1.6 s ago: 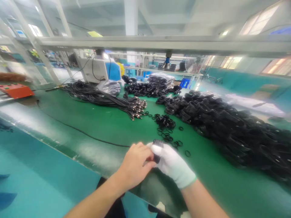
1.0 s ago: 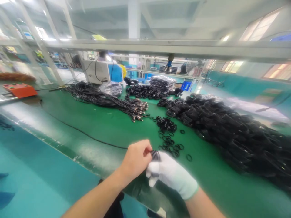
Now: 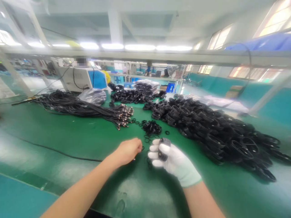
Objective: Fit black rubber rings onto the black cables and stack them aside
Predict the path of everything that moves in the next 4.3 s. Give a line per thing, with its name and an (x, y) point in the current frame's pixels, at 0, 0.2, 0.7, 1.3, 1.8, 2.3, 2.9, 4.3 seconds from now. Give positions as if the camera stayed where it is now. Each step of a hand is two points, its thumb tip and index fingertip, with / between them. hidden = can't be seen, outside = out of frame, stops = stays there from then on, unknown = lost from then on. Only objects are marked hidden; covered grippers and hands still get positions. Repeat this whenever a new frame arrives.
black cable: (164, 149) (157, 150) (156, 159) (149, 156) (143, 162) (152, 159) (145, 157) (137, 161)
black rubber ring: (142, 148) (145, 148) (144, 162) (141, 161) (145, 173) (144, 160) hidden hidden
left hand: (140, 150)/(140, 153) (144, 151)/(142, 154) (133, 153)/(133, 160) (137, 169)/(145, 153) (142, 176)/(143, 163) (139, 158)/(140, 159) (140, 153)/(149, 144) (130, 156)/(139, 154)
right hand: (159, 145)/(155, 143) (149, 148)/(151, 143) (160, 166)/(148, 159) (142, 167)/(140, 147) (137, 172)/(141, 143) (149, 175)/(142, 154) (150, 149)/(138, 155) (132, 174)/(130, 156)

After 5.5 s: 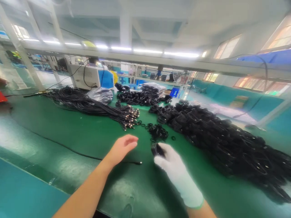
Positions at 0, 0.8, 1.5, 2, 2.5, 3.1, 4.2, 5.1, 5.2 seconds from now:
black cable: (158, 151) (220, 156) hidden hidden hidden hidden hidden hidden hidden
black cable: (64, 146) (64, 146) (64, 146) (64, 146) (80, 147) (113, 155) (117, 175) (119, 174) (160, 177)
left hand: (138, 143)/(140, 140) (140, 149)/(140, 150) (138, 147)/(138, 151) (120, 156)/(122, 154) (149, 165)/(150, 172) (142, 166)/(142, 173) (145, 179)/(144, 186) (141, 177)/(141, 184) (151, 180)/(146, 185)
right hand: (159, 157)/(160, 144) (223, 162)/(232, 145) (253, 132)/(258, 132) (195, 146)/(193, 140) (146, 180)/(134, 190) (187, 143)/(185, 151) (163, 152)/(155, 149) (164, 154)/(154, 147) (154, 165)/(146, 160)

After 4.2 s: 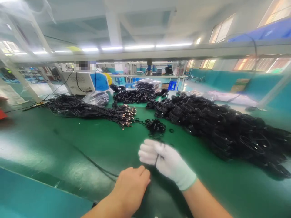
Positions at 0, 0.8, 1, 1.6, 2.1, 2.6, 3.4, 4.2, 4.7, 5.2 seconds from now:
black cable: (107, 173) (110, 172) (152, 169) (156, 162) (145, 191) (154, 162) (143, 184) (145, 186) (121, 181) (125, 193)
left hand: (143, 174)/(143, 180) (139, 172)/(140, 178) (147, 174)/(144, 179) (134, 163)/(136, 168) (140, 171)/(140, 169) (133, 163)/(134, 169) (143, 169)/(141, 168) (140, 167)/(139, 167) (117, 170)/(122, 163) (122, 180)/(125, 167)
right hand: (155, 145)/(149, 144) (156, 147)/(147, 142) (147, 159)/(141, 155) (156, 149)/(147, 144) (145, 182)/(141, 183) (153, 149)/(145, 144) (140, 174)/(130, 173) (142, 179)/(131, 183) (107, 185)/(101, 195) (111, 207)/(103, 217)

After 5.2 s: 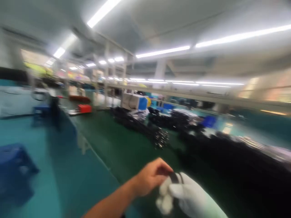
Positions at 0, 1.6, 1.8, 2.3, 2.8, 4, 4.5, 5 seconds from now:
black cable: (175, 191) (178, 211) (185, 208) (183, 194) (187, 187) (188, 192) (199, 186) (201, 185)
left hand: (172, 182)/(172, 174) (180, 198)/(190, 197) (180, 195)/(191, 198) (176, 183)/(188, 187) (180, 175)/(184, 178) (179, 180)/(182, 182) (186, 172)/(185, 171) (189, 177)/(185, 183)
right hand: (172, 189)/(163, 195) outside/(163, 212) (177, 202)/outside (177, 201)/(171, 173) (185, 186)/(175, 182) (181, 188)/(179, 190) (194, 178)/(191, 177) (199, 180)/(191, 177)

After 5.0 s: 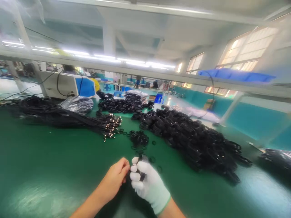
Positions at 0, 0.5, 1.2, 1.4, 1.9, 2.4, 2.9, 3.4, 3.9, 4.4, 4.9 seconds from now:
black cable: (143, 167) (141, 171) (131, 178) (132, 172) (137, 168) (140, 166) (136, 172) (132, 173) (129, 173) (128, 170) (126, 175)
black rubber ring: (130, 170) (130, 178) (134, 190) (128, 182) (130, 174) (132, 165) hidden hidden hidden hidden hidden
left hand: (132, 165)/(129, 172) (120, 186)/(122, 186) (128, 200)/(130, 179) (125, 181)/(130, 180) (127, 170)/(130, 178) (130, 161)/(129, 158) (134, 165)/(140, 157) (127, 162)/(135, 158) (126, 164)/(131, 164) (126, 171)/(127, 171) (129, 177)/(124, 182)
right hand: (140, 165)/(136, 162) (133, 181)/(132, 167) (120, 193)/(127, 161) (125, 184)/(127, 162) (130, 187)/(130, 163) (134, 182)/(129, 156) (140, 163)/(127, 168) (135, 161)/(125, 171) (125, 183)/(121, 171) (125, 184)/(124, 166) (122, 187)/(120, 175)

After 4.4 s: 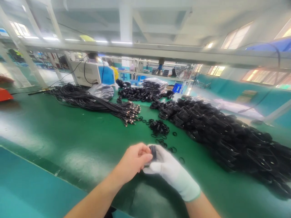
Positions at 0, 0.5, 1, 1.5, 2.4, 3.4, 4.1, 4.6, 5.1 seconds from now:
black cable: (152, 154) (151, 159) (148, 162) (148, 162) (152, 159) (149, 153) (148, 153) (188, 152) (202, 160)
left hand: (150, 155)/(151, 155) (153, 161)/(149, 164) (141, 154)/(150, 153) (142, 151)/(150, 151) (147, 151)/(153, 145) (143, 149)/(150, 145) (143, 149)/(151, 146) (142, 142)/(143, 142) (146, 148)/(145, 148)
right hand: (150, 167)/(148, 150) (149, 169)/(144, 158) (149, 167)/(142, 154) (150, 158)/(142, 156) (155, 157)/(145, 154) (149, 159)/(144, 151) (147, 157)/(145, 149) (186, 159)/(183, 145) (217, 166)/(214, 154)

